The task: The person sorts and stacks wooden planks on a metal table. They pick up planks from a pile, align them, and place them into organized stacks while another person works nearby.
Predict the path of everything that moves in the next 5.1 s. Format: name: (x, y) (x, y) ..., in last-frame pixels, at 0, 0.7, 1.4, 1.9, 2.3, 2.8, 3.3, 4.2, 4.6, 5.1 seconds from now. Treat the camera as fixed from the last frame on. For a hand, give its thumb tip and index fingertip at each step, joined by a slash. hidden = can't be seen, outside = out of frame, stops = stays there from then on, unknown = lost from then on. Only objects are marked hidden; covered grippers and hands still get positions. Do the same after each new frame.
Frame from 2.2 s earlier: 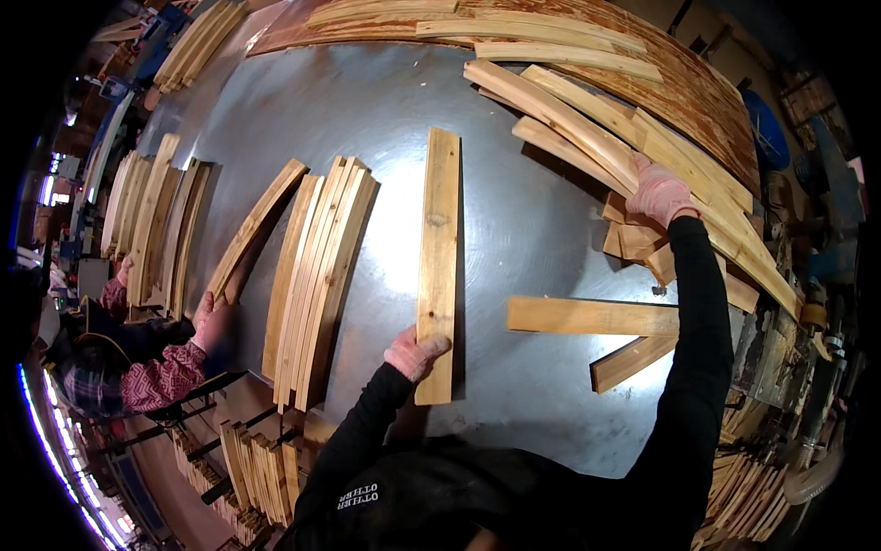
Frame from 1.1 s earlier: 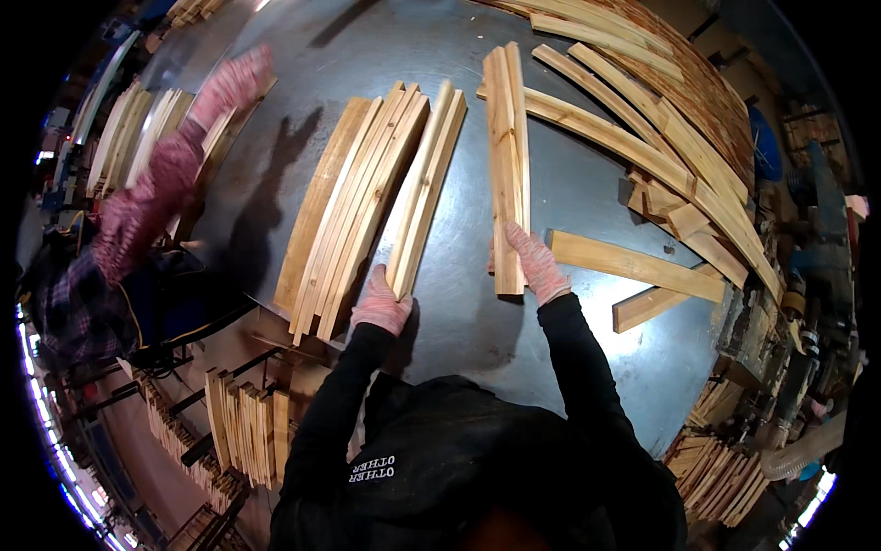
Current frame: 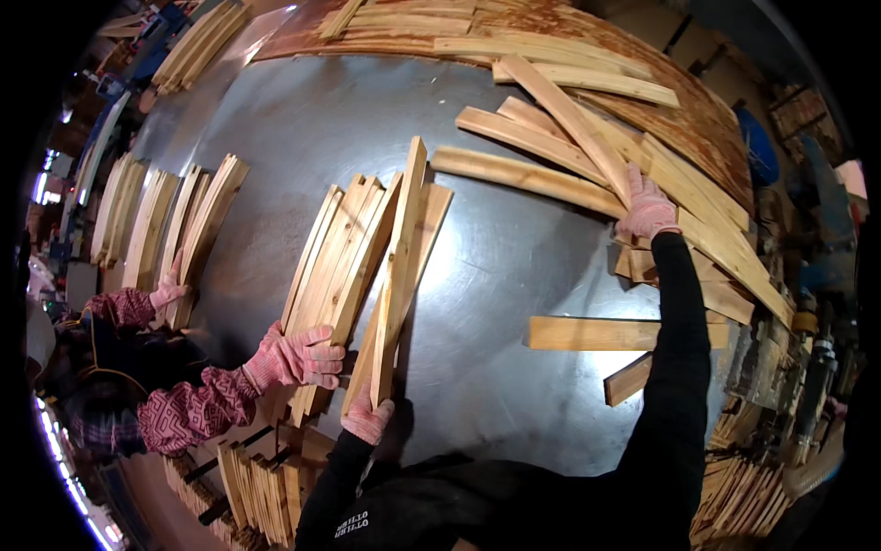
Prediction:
knotty wooden plank: (399, 269) (304, 179) (303, 218) stops
small bunch of wooden planks: (417, 262) (415, 306) hidden hidden hidden hidden hidden hidden hidden hidden
bundle of wooden planks: (571, 124) (480, 223) (442, 299) (444, 345) (447, 319) (445, 299) (437, 300) (404, 278) (333, 250) (333, 250)
flat wooden plank: hidden (626, 297) (626, 297) (626, 297) (626, 297) (602, 258) (528, 295) (417, 290) (429, 315) hidden
pair of long wooden planks: hidden hidden hidden hidden hidden hidden hidden (605, 163) (579, 64) (616, 228)
left hand: (386, 402)/(376, 370) (313, 261)/(297, 263) (459, 344)/(451, 323) (467, 373)/(463, 356) (460, 352)/(422, 316) (440, 358)/(394, 319) (430, 368)/(381, 327) (380, 398)/(342, 355) (544, 332)/(496, 274) (581, 310)/(575, 296)
right hand: (623, 224)/(633, 165) (511, 272)/(550, 237) (461, 336)/(504, 297) (487, 362)/(481, 340) (459, 374)/(465, 362) (538, 299)/(596, 277) (498, 352)/(498, 335) (653, 222)/(649, 179) (668, 183)/(645, 116) (661, 144)/(642, 166)

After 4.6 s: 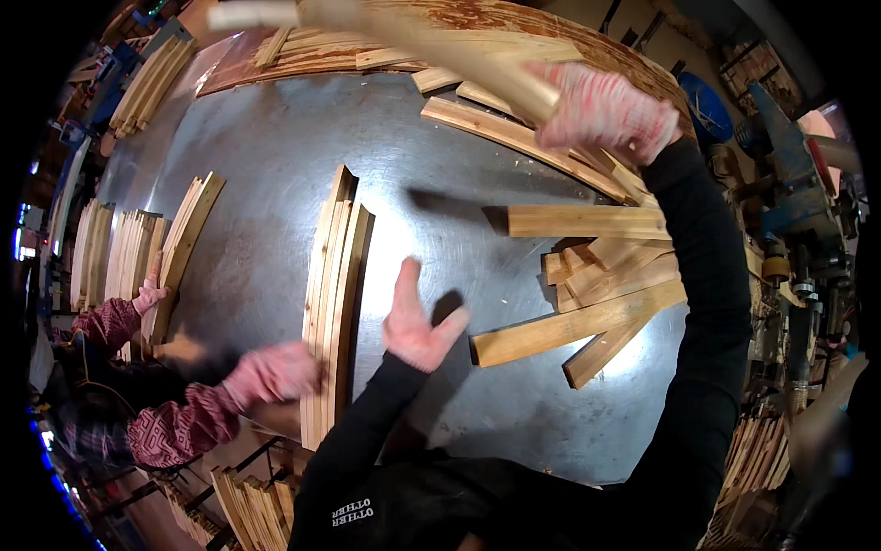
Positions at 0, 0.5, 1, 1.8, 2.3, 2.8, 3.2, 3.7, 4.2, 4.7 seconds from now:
pair of long wooden planks: (427, 48) (508, 195) (447, 290) (390, 304) (406, 307) (343, 295) (345, 285) (302, 308) stops
pair of wooden planks: (589, 222) (589, 222) (575, 250) (545, 194) (436, 289) (473, 281) (350, 291) (311, 338) stops
yellowish knotty plank: hidden hidden hidden hidden (424, 317) (421, 277) (421, 277) (421, 277) (442, 326) (386, 355)
short wooden plank: hidden hidden hidden hidden (622, 246) (622, 246) (622, 246) (585, 295) (441, 293) (392, 352)
left hand: (462, 314)/(407, 263) (498, 288)/(496, 276) (450, 316)/(448, 309) (400, 346)/(400, 341) (422, 335)/(424, 329) (355, 341)/(348, 336) (362, 369)/(322, 340) (401, 360)/(355, 325) (456, 398)/(443, 357) (377, 344)/(381, 314)
right hand: (547, 138)/(520, 80) (551, 106)/(542, 133) (550, 282)/(563, 224) (606, 253)/(600, 209) (433, 288)/(453, 275) (449, 266)/(471, 260) (442, 298)/(448, 272) (567, 291)/(557, 269) (428, 268)/(444, 238) (409, 362)/(413, 337)

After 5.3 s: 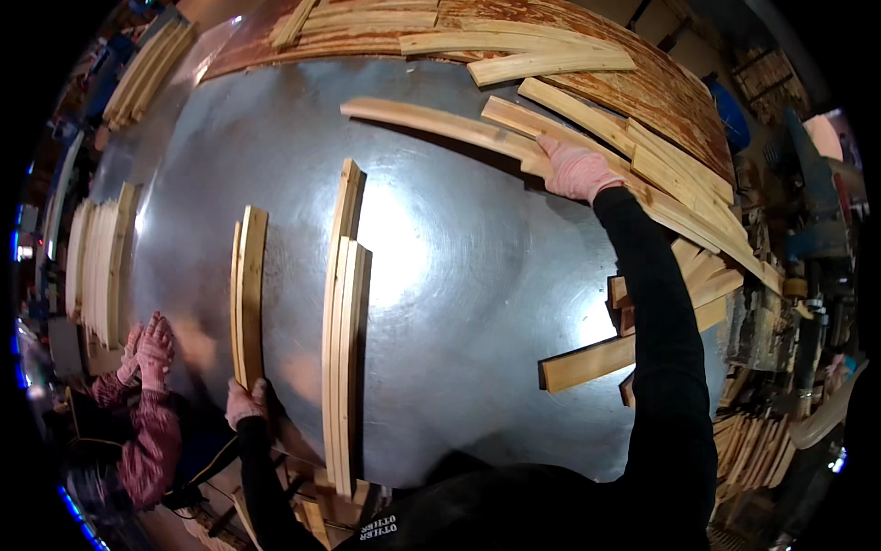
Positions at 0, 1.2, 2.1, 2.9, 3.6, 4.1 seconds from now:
yellowish knotty plank: (240, 303) (201, 281) hidden hidden hidden hidden
short wooden plank: (252, 296) (207, 282) hidden hidden hidden hidden
long pale wooden planks: (475, 135) (496, 308) (376, 359) (376, 359) hidden hidden
wide wooden plank: hidden (671, 231) (550, 329) (447, 329) (453, 303) (475, 326)
wide wooden plank: hidden (677, 210) (609, 275) (449, 275) (466, 275) hidden
reddish wooden plank: hidden hidden hidden (637, 211) (553, 309) (553, 309)
brownish wooden plank: hidden hidden hidden hidden (680, 228) (483, 212)
left hand: (260, 380)/(235, 374) (485, 374)/(476, 361) (554, 355)/(548, 347) (465, 367)/(454, 351) (474, 350)/(462, 336) (490, 342)/(477, 327)
right hand: (548, 184)/(546, 143) (692, 277)/(709, 220) (624, 314)/(591, 334) (657, 235)/(652, 217) (664, 240)/(678, 206) (465, 235)/(425, 218)

